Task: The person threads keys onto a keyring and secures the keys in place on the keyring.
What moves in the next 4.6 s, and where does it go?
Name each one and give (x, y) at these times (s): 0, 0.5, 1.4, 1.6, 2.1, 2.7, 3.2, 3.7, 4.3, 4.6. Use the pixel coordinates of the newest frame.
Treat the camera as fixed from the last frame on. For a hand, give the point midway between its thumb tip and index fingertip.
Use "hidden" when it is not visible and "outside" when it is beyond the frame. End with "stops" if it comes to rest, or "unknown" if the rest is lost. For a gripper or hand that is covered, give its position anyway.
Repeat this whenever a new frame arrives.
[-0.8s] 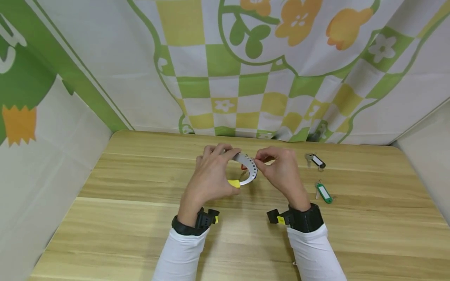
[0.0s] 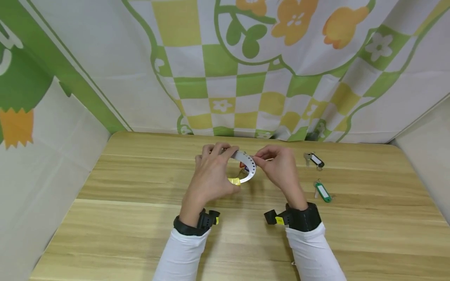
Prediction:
metal keyring plate with yellow handle and tagged keys: (242, 166) (241, 170) (240, 168) (241, 168) (240, 166) (239, 166) (239, 166) (239, 164) (236, 161) (235, 160)
left hand: (234, 168) (233, 171) (232, 169) (232, 169) (231, 168) (230, 167) (230, 167) (229, 166) (226, 163) (226, 162)

